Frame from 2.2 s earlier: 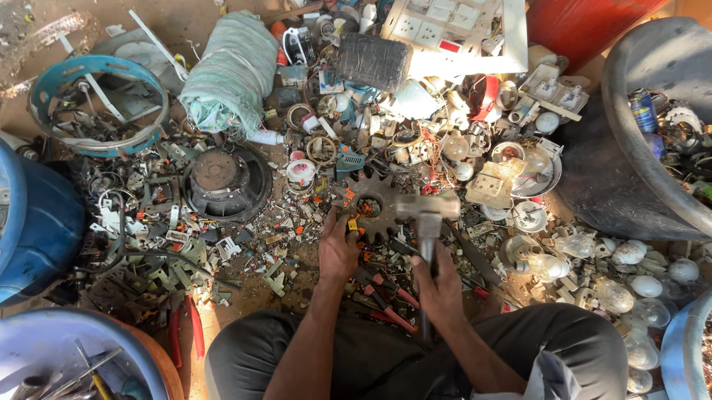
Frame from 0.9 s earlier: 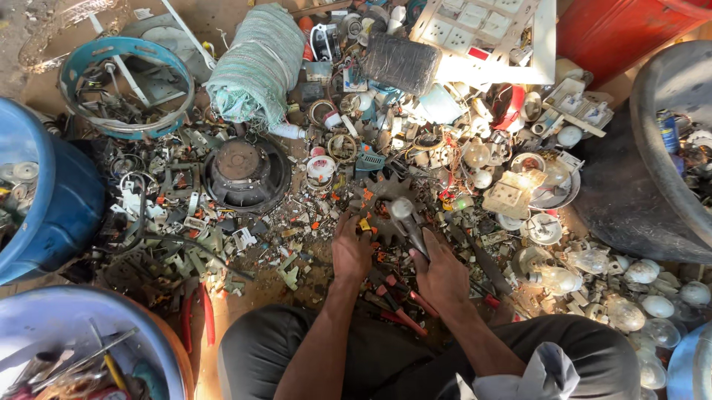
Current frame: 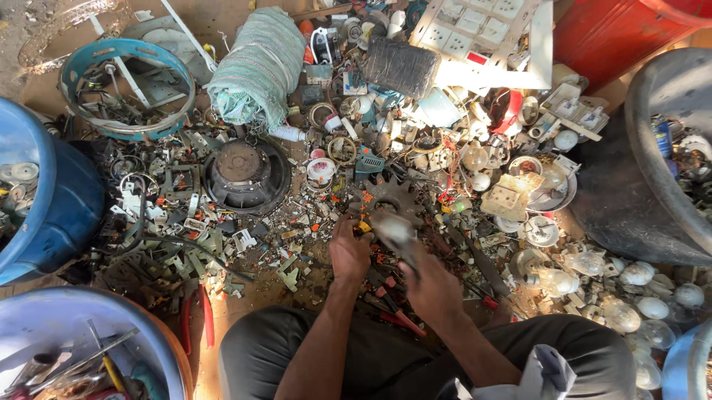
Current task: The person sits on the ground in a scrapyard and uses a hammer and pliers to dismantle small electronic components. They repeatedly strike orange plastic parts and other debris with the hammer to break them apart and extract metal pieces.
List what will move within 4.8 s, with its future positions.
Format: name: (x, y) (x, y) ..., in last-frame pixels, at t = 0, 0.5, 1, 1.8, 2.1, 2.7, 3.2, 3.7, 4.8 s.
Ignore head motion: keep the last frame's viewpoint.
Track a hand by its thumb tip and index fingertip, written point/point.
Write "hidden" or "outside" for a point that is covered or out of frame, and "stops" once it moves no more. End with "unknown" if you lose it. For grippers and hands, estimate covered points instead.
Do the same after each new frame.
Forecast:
metal hammer: (403, 247) (407, 245) (415, 270) (424, 299) stops
small yellow component: (364, 227) (365, 226) (370, 222) (393, 281) (401, 298) (392, 307) (412, 305) hidden hidden
left hand: (369, 233)/(358, 222) (365, 233)/(355, 223) (372, 232)/(364, 215) (387, 272)/(391, 270) (397, 297)/(401, 289) (386, 299)/(398, 298) (390, 286)/(417, 283) (341, 260)/(353, 268) (378, 262)/(377, 263)
right hand: (406, 265)/(414, 243) (404, 259)/(415, 235) (405, 279)/(408, 277) (416, 295)/(414, 293) (417, 305)/(416, 287) (430, 302)/(434, 291) (436, 282)/(410, 284) (690, 209)/(658, 199) (481, 222)/(472, 217)

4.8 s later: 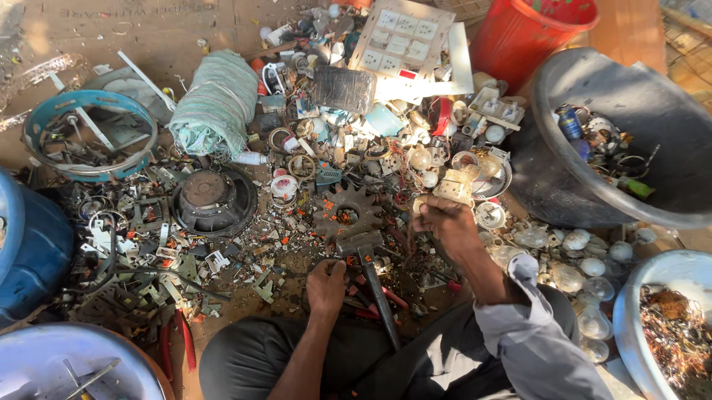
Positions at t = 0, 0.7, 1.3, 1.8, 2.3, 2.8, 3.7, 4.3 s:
small round metal disc: (421, 204) (398, 273) (380, 283) (376, 279) (370, 280) (371, 274) (209, 198) hidden
strand of copper wire: (411, 236) (395, 251) hidden hidden hidden hidden (245, 245) (308, 253)
left hand: (341, 263)/(341, 265) (385, 291)/(382, 272) (368, 284)/(383, 286) (364, 281)/(377, 285) (362, 282)/(371, 281) (361, 282)/(371, 276) (284, 277)/(295, 269) (303, 271)/(309, 268)
right hand: (424, 210)/(417, 207) (407, 283)/(402, 266) (388, 285)/(379, 280) (385, 281)/(379, 288) (386, 278)/(378, 286) (381, 282)/(379, 281) (211, 199)/(212, 204) (292, 224)/(285, 228)

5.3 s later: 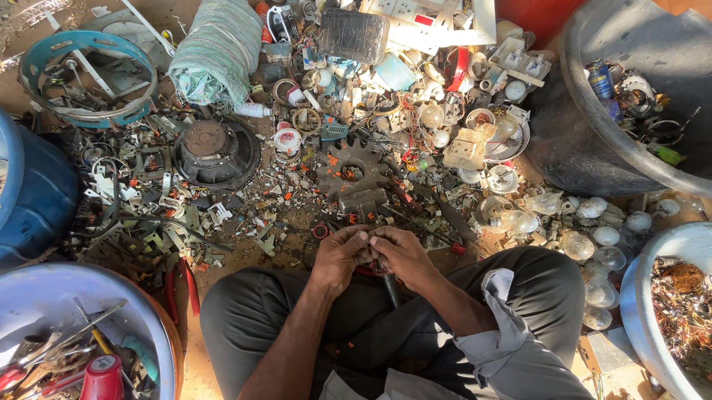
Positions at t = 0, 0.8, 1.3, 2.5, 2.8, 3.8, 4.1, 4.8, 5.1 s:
strand of copper wire: (368, 239) (351, 250) (372, 247) (407, 207) (284, 169) (391, 217) (390, 210) (392, 211) (398, 206)
left hand: (361, 233)/(366, 228) (326, 224)/(334, 217) (293, 209)/(288, 199) (416, 218)/(423, 199) (212, 135)/(230, 121) (199, 227)/(205, 227) (323, 225)/(326, 216) (346, 229)/(343, 218) (315, 219)/(313, 210)
right hand: (373, 239)/(367, 242) (366, 251)/(356, 253) (385, 233)/(362, 228) (391, 227)/(387, 204) (367, 232)/(364, 217) (486, 164)/(475, 156) (464, 168)/(432, 165) (475, 167)/(443, 162) (514, 163)/(511, 151)

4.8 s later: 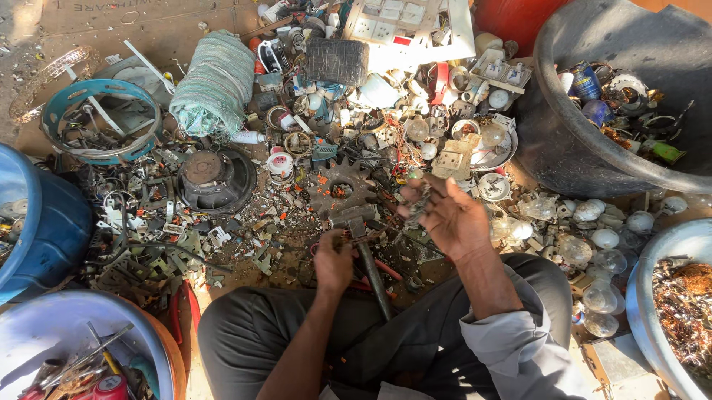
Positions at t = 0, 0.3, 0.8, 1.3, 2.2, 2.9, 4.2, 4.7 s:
pliers with pink and black handles: (363, 264) (363, 264) (363, 264) (363, 264) (363, 264) (363, 264) (363, 264) (376, 257)
strand of copper wire: (384, 226) (389, 220) (386, 230) (383, 234) (374, 231) (367, 231) (360, 222) (358, 221)
left hand: (344, 244)/(341, 233) (312, 236)/(310, 228) (330, 248)/(318, 233) (370, 252)/(378, 247) (366, 242)/(368, 237) (351, 235)/(357, 234) (339, 223)/(340, 224) (338, 222)/(337, 220)
right hand: (456, 179)/(427, 175) (499, 173)/(496, 160) (427, 197)/(418, 189) (413, 215)/(404, 205) (383, 234)/(379, 236) (387, 225)/(383, 226) (399, 264)/(406, 259) (407, 261)/(406, 256)

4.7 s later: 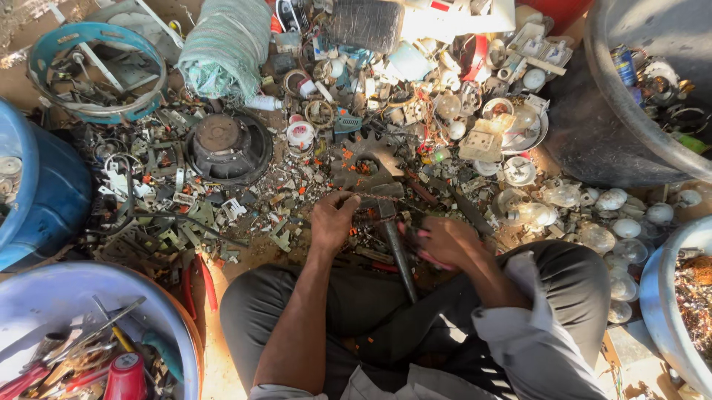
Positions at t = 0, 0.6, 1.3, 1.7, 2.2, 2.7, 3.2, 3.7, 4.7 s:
pliers with pink and black handles: (392, 236) (390, 224) (379, 230) (377, 229) (379, 232) stops
strand of copper wire: (376, 198) (369, 204) (360, 207) (357, 204) (359, 206) stops
left hand: (355, 199)/(352, 196) (356, 205)/(358, 203) (354, 210)/(355, 204) (346, 208)/(351, 204) (351, 212)/(354, 209) stops
right hand: (421, 241)/(420, 236) (408, 276)/(398, 251) (402, 280)/(399, 268) (403, 276)/(397, 267) (394, 276)/(385, 266) (392, 274)/(376, 260) (379, 255)/(376, 247) (378, 254)/(382, 267) (379, 259)/(372, 251)

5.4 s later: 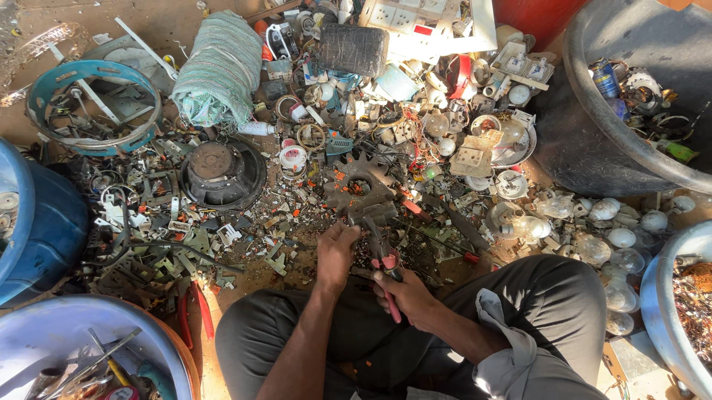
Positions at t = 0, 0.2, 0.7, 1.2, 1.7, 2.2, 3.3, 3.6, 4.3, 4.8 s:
pliers with pink and black handles: (383, 257) (382, 261) (388, 253) (392, 248) (399, 256) (396, 257) (407, 250) (461, 208) (471, 207) (473, 218)
strand of copper wire: (357, 226) (347, 218) (332, 223) (330, 228) (381, 263) (385, 256) (336, 236) (367, 241) (375, 248) (375, 235)
left hand: (352, 228)/(356, 237) (340, 214)/(341, 244) (326, 215)/(334, 239) (320, 214)/(337, 234) (379, 250)/(378, 251) (384, 252)/(383, 250) (331, 221)/(335, 229) (370, 239)/(371, 240) (383, 254)/(381, 255) (355, 241)/(359, 239)
right hand: (374, 272)/(378, 283) (375, 278)/(378, 287) (385, 271)/(384, 277) (406, 259)/(412, 243) (388, 269)/(388, 253) (392, 261)/(389, 256) (408, 263)/(410, 239) (466, 227)/(469, 213) (469, 211)/(468, 215) (479, 210)/(481, 203)

